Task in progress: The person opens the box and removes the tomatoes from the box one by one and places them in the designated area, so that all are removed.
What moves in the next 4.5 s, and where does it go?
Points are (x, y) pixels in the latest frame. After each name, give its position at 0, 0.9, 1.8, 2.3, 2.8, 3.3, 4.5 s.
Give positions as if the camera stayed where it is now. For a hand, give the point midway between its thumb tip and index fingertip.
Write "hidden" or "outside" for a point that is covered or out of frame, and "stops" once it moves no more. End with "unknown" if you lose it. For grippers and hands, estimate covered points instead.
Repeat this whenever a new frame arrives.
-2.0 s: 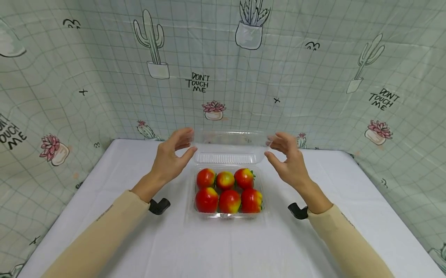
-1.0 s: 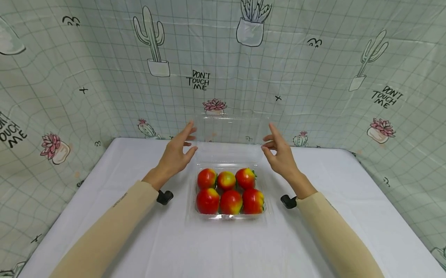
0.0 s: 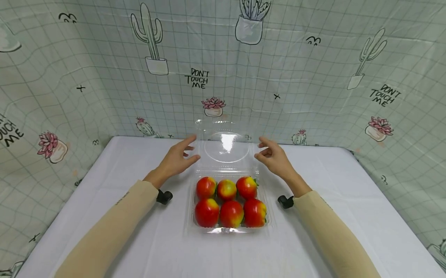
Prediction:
left hand: (200, 146) (202, 156) (200, 161) (206, 172) (210, 180) (213, 186) (215, 189)
right hand: (258, 146) (255, 158) (262, 166) (263, 176) (261, 190) (261, 200) unknown

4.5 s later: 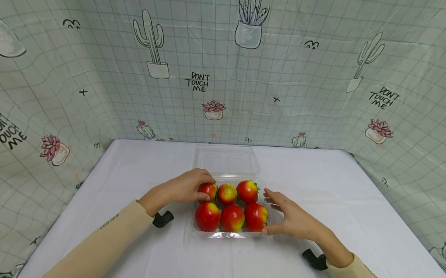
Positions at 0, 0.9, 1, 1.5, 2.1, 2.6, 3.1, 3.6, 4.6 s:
red and yellow tomato: (207, 192) (206, 189) (206, 189) (205, 186) (201, 182) (193, 177) (181, 169) (176, 171) (178, 178)
left hand: (215, 191) (213, 188) (212, 187) (208, 183) (202, 178) (191, 172) (179, 165) (175, 166) (176, 173)

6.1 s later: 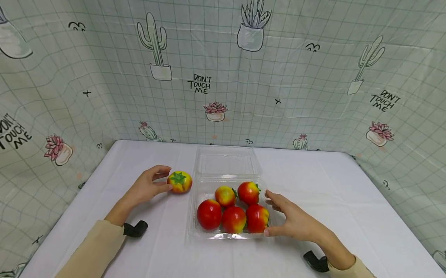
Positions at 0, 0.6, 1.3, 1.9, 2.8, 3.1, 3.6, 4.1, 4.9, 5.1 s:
left hand: (174, 177) (176, 174) (200, 189) (216, 200) (230, 194) (232, 194) (234, 194) (235, 195) (234, 191) (233, 190)

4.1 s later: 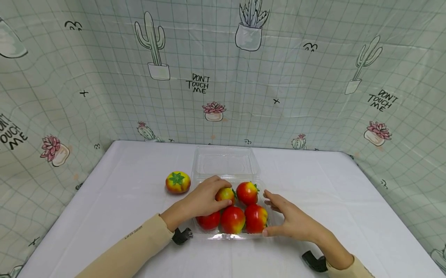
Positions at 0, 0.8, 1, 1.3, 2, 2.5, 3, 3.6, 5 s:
yellow and red tomato: (225, 197) (225, 195) (224, 194) (224, 192) (219, 184) (212, 182) (200, 176) (182, 170) (156, 169)
left hand: (233, 195) (232, 191) (231, 190) (229, 189) (223, 183) (215, 182) (201, 176) (183, 169) (156, 167)

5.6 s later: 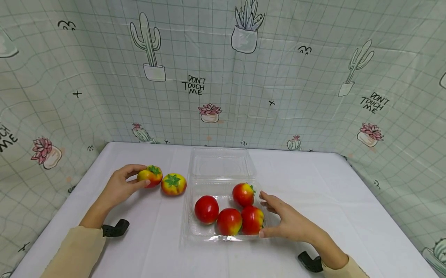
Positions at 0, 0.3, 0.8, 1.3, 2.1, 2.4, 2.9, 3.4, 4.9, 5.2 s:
left hand: (152, 174) (153, 175) (151, 176) (149, 174) (152, 178) (151, 178) (152, 175) (156, 173) (194, 195) (197, 199)

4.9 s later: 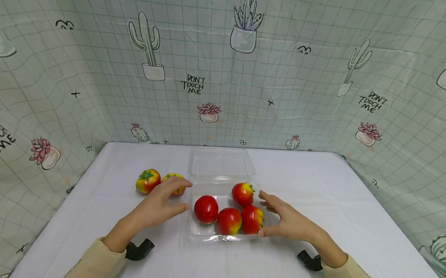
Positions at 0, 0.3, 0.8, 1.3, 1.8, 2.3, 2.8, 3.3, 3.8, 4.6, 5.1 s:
red tomato: (206, 209) (206, 209) (206, 209) (206, 209) (206, 209) (206, 209) (207, 209) (206, 207) (207, 198) (208, 193) (209, 189)
left hand: (193, 195) (197, 199) (207, 202) (212, 204) (212, 205) (212, 208) (214, 209) (214, 206) (214, 198) (213, 192) (212, 189)

